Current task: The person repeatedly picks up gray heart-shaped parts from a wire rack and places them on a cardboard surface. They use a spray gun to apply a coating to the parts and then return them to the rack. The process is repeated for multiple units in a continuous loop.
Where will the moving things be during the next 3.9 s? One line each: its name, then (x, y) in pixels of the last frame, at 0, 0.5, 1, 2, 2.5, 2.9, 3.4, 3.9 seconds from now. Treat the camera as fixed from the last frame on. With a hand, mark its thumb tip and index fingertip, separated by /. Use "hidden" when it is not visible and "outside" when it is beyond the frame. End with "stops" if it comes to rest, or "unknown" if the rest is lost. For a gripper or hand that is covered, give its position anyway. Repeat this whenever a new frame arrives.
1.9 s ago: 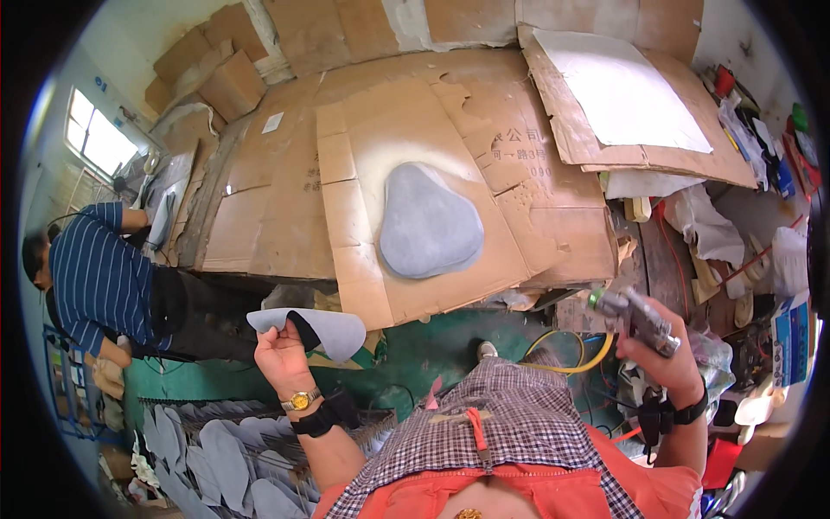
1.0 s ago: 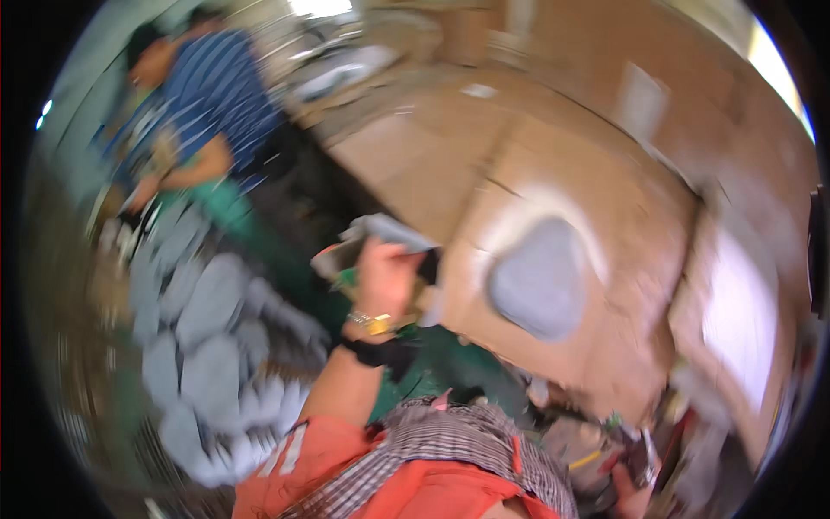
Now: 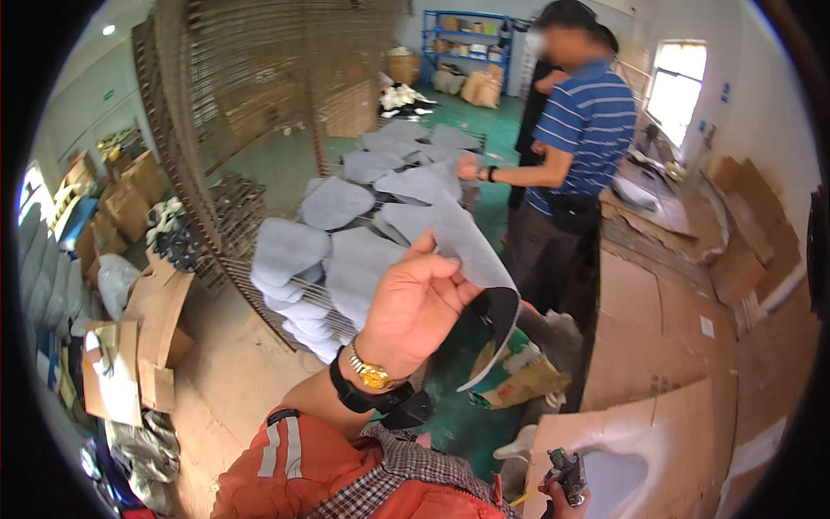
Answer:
metal spray gun with yellow hose: (565, 475) (504, 430) (492, 431) (492, 436) outside outside outside outside
gray heart-shaped fabric piece: (477, 270) (222, 262) (201, 278) (286, 244) (301, 248) stops
gray heart-shaped fabric piece: (612, 483) (612, 483) (612, 483) (612, 483) (612, 483) (612, 483) (633, 488) (617, 399)
left hand: (449, 265)/(457, 221) (189, 253)/(184, 215) (162, 263)/(157, 240) (268, 268)/(256, 274) (497, 366)/(503, 358) (565, 457)/(568, 450) (641, 459)/(643, 459) (610, 363)/(615, 360)
right hand: (555, 483)/(559, 474) (487, 442)/(494, 421) (473, 444)/(481, 425) (475, 450)/(485, 437) outside/(534, 515) outside outside outside

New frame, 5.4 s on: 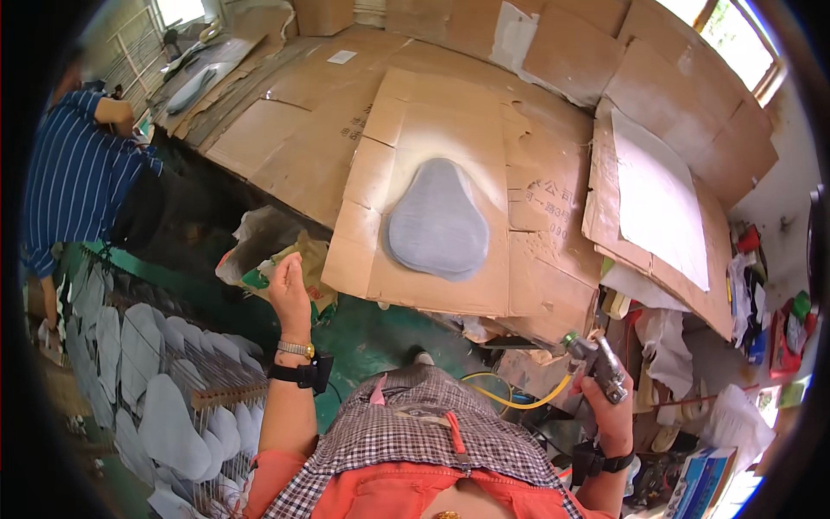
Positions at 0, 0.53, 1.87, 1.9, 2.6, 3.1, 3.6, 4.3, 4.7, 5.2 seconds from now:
metal spray gun with yellow hose: (598, 365) (584, 400) (593, 331) (588, 338) (610, 349) (604, 332) (607, 359) (577, 409) (587, 380) (573, 405)
gray heart-shaped fabric piece: (438, 221) (438, 221) (438, 221) (438, 221) (447, 211) (490, 166) (362, 129) (277, 235) (267, 242) (274, 250)
left hand: (293, 261)/(297, 255) (301, 274)/(304, 270) (387, 250)/(386, 241) (388, 250)/(386, 240) (392, 245)/(382, 238) (455, 167)/(454, 152) (296, 134)/(289, 115) (239, 229)/(230, 206) (237, 238)/(230, 214) (240, 241)/(233, 219)
right hand: (582, 380)/(589, 351) (561, 412)/(575, 383) (572, 355)/(581, 318) (570, 358)/(579, 319) (596, 367)/(600, 337) (591, 351)/(595, 317) (588, 379)/(597, 344) (556, 426)/(566, 389) (564, 392)/(582, 360) (553, 423)/(565, 386)

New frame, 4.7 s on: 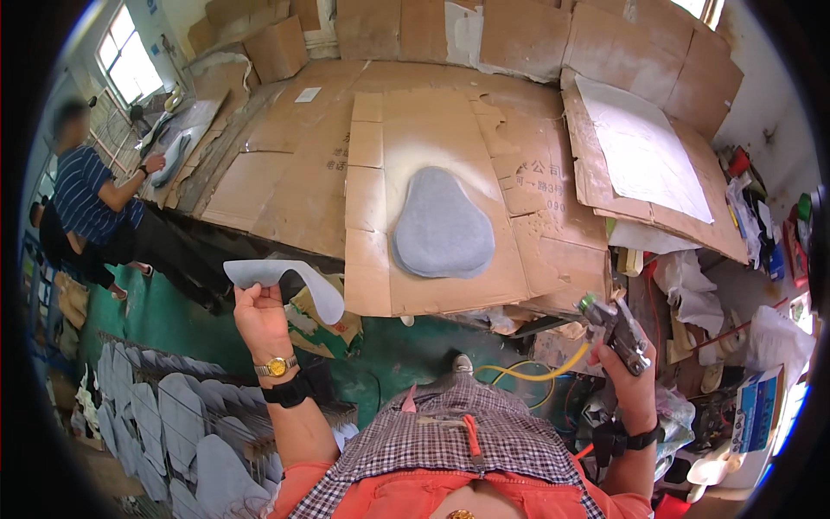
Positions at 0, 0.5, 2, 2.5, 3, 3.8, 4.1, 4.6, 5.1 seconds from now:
metal spray gun with yellow hose: (619, 332) (613, 359) (599, 245) (418, 304) (324, 410) (474, 313) (567, 293) (563, 274) (558, 281)
gray heart-shaped fabric piece: (288, 280) (294, 288) (270, 274) (185, 473) outside (187, 517) stops
left hand: (256, 285)/(243, 265) (259, 288)/(247, 269) (241, 299)/(223, 282) outside/(139, 504) unknown
right hand: (600, 349)/(609, 314) (599, 380)/(600, 343) (597, 270)/(591, 252) (430, 322)/(425, 316) (335, 424)/(318, 407) (477, 335)/(464, 310) (561, 313)/(555, 289) (559, 292)/(554, 267) (554, 301)/(549, 275)

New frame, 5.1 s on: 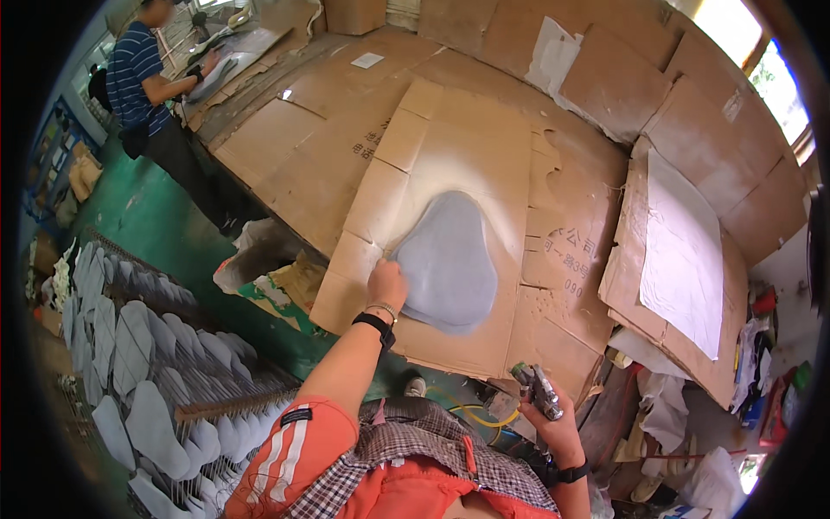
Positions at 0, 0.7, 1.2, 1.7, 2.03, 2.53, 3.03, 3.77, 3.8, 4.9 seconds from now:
metal spray gun with yellow hose: (537, 389) (457, 366) (374, 383) (415, 391) (435, 410) (532, 466) (535, 472) (568, 448) (571, 448) (581, 456)
gray heart-shaped fabric piece: (446, 262) (155, 283) (91, 363) (115, 365) (123, 361) stops
left hand: (398, 276)/(397, 272) (157, 251)/(157, 245) (119, 345)/(120, 343) (133, 333)/(138, 325) (142, 326)/(142, 321) (244, 292)/(250, 289) (277, 288)/(293, 285) (320, 295)/(323, 291) (325, 296)/(328, 291) (394, 287)/(392, 278)
right hand: (523, 408)/(532, 378) (447, 385)/(442, 360) (373, 405)/(365, 378) (408, 416)/(408, 389) (427, 432)/(431, 400) (511, 479)/(530, 447) (507, 485)/(533, 451) (541, 462)/(560, 432) (546, 461)/(564, 432) (562, 475)/(577, 438)

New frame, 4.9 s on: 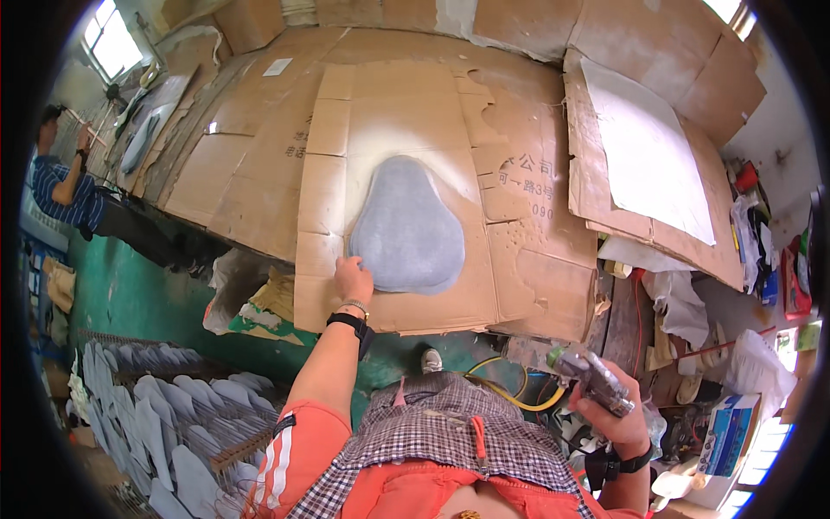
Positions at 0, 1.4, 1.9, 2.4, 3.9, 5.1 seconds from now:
metal spray gun with yellow hose: (594, 379) (440, 325) (291, 405) (267, 435) (558, 399) (582, 358)
gray heart-shaped fabric piece: (407, 227) (158, 360) hidden hidden hidden hidden
left hand: (363, 270)/(358, 261) (165, 362)/(137, 325) unknown
right hand: (580, 405)/(584, 361) (436, 341)/(421, 325) (312, 427)/(289, 407) (279, 456)/(263, 432) (539, 422)/(546, 382) (559, 385)/(574, 339)

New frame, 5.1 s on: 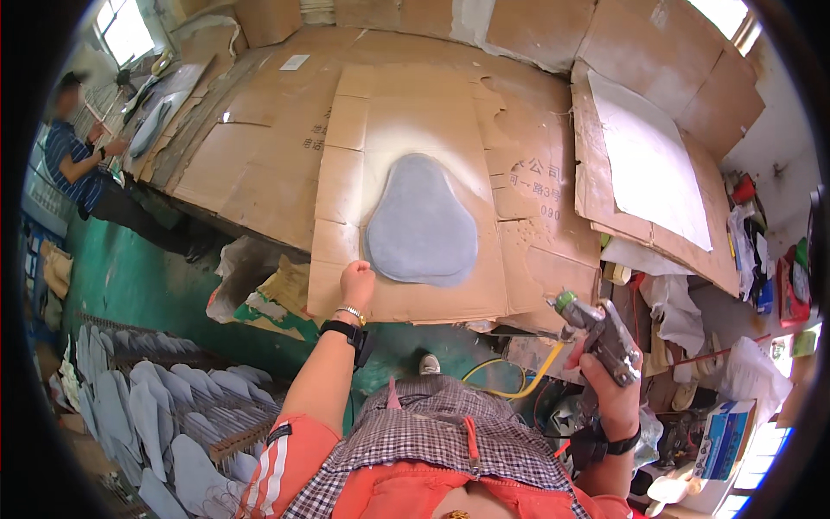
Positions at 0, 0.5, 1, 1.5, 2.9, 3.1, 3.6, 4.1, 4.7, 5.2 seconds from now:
metal spray gun with yellow hose: (600, 333) (596, 342) (614, 340) (628, 375) (300, 415) (280, 434) (258, 443) (265, 442) (267, 444) (290, 419)
gray heart-shaped fabric piece: (420, 222) (420, 222) (420, 222) (424, 221) hidden hidden hidden hidden (105, 472) (105, 472)
left hand: (369, 273)/(368, 268) (372, 260)/(368, 250) (377, 256)/(371, 245) (383, 256)/(380, 248) unknown
right hand: (581, 358)/(591, 318) (581, 365)/(586, 326) (597, 360)/(607, 319) (613, 396)/(618, 359) (317, 436)/(295, 418) (298, 454)/(279, 438) (274, 464)/(254, 441) (277, 462)/(263, 440) (284, 462)/(262, 443) (312, 440)/(285, 424)

